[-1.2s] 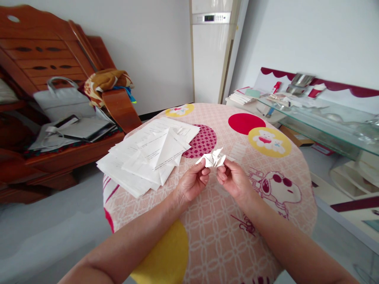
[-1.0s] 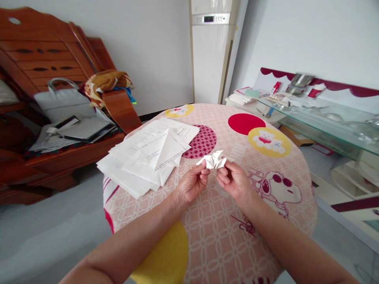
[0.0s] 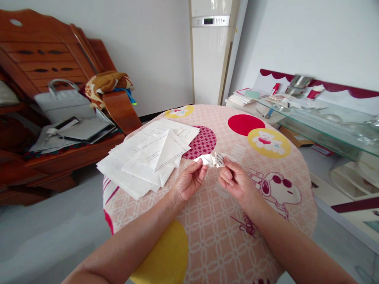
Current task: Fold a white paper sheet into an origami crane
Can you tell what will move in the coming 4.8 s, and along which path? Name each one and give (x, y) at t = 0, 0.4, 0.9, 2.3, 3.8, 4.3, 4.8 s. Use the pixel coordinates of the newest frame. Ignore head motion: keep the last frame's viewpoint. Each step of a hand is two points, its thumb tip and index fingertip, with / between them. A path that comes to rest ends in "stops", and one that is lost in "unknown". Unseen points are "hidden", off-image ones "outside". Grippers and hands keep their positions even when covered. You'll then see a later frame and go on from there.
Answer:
white origami crane: (212, 161) (213, 166) (213, 173) (218, 162) (211, 164) stops
left hand: (201, 163)/(200, 160) (205, 161)/(203, 164) (208, 164)/(205, 170) (197, 161)/(198, 148) (204, 172)/(207, 174) (202, 172)/(207, 174) (201, 172)/(202, 174)
right hand: (224, 159)/(227, 167) (223, 160)/(225, 171) (219, 164)/(230, 182) (224, 160)/(227, 167) (217, 171)/(214, 173) (218, 171)/(216, 173) (219, 174)/(217, 177)

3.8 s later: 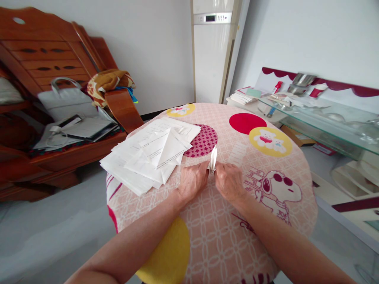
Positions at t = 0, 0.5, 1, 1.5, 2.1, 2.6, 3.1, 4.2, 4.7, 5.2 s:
white origami crane: (213, 162) (213, 161) (212, 161) (213, 161) (213, 160) (213, 159) (213, 162) (215, 170) (215, 163) (213, 156)

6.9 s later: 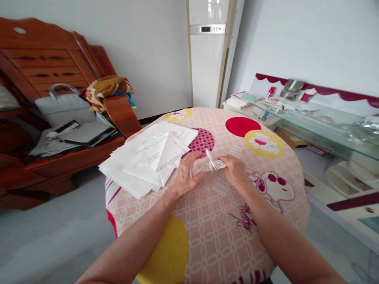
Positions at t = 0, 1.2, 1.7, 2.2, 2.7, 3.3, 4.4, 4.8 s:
white origami crane: (212, 164) (217, 166) (211, 167) (210, 165) (211, 161) (213, 162) (205, 166) (223, 137)
left hand: (201, 173)/(205, 157) (208, 169)/(212, 168) (212, 168)/(213, 166) (210, 167)/(210, 168) (211, 169)/(217, 165) (210, 167)/(212, 155) (207, 164)/(204, 163) (208, 169)/(208, 162)
right hand: (225, 165)/(216, 160) (217, 163)/(216, 166) (215, 167)/(216, 174) (213, 168)/(211, 174) (217, 165)/(215, 173) (220, 162)/(215, 165) (213, 167)/(212, 168) (229, 138)/(228, 141)

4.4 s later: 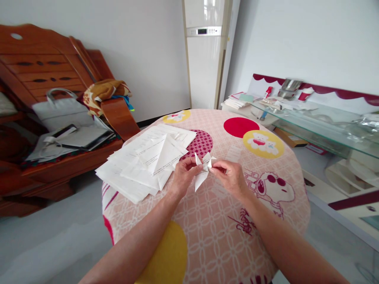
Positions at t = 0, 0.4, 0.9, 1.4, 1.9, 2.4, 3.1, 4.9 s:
white origami crane: (203, 168) (222, 137) (223, 120) stops
white printed paper sheet folded into a triangle: (168, 154) (168, 154) (168, 154) (168, 154) (168, 154) (170, 149) (201, 148) (212, 170)
left hand: (205, 166)/(203, 165) (206, 171)/(206, 164) (208, 178)/(212, 173) (206, 176)/(211, 173) (198, 168)/(199, 170) (178, 159)/(175, 153) (210, 173)/(215, 169) (198, 183)/(208, 181)
right hand: (212, 169)/(211, 170) (228, 139)/(227, 142) (229, 122)/(228, 123) (213, 150)/(216, 159) (217, 158)/(218, 165) (216, 158)/(217, 165) (207, 163)/(204, 166) (232, 180)/(227, 180)

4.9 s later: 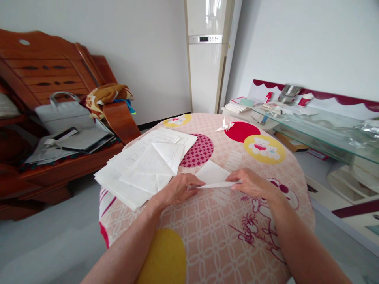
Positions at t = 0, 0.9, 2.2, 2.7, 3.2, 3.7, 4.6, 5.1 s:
left hand: (199, 190)/(208, 187) (194, 179)/(196, 168) (194, 179)/(195, 169) (193, 180)/(196, 169) (192, 180)/(196, 169) (193, 180)/(196, 169) (197, 185)/(215, 177) (203, 187)/(219, 184)
right hand: (233, 186)/(228, 187) (229, 175)/(222, 171) (229, 175)/(224, 171) (228, 174)/(224, 170) (228, 174)/(224, 170) (228, 174)/(224, 170) (228, 174)/(225, 169) (236, 173)/(233, 167)

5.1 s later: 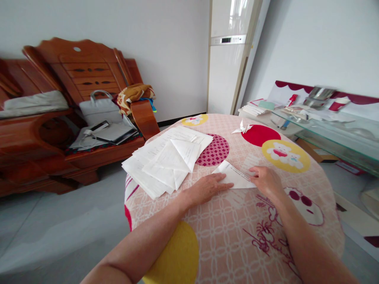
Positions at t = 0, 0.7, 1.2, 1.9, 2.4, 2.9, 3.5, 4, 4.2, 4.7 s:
left hand: (217, 187)/(233, 186) (219, 189)/(231, 189) (218, 188)/(231, 189) (211, 189)/(224, 190) (195, 186)/(204, 192) (206, 179)/(211, 176) (207, 177)/(211, 169) (207, 174)/(209, 168) (208, 173)/(210, 169) (202, 172)/(211, 165)
right hand: (251, 177)/(248, 170) (237, 187)/(234, 189) (261, 187)/(257, 190) (244, 184)/(242, 185) (245, 184)/(242, 185) (240, 183)/(239, 181) (227, 189)/(226, 186) (228, 186)/(226, 189) (228, 187)/(226, 189) (235, 179)/(231, 183)

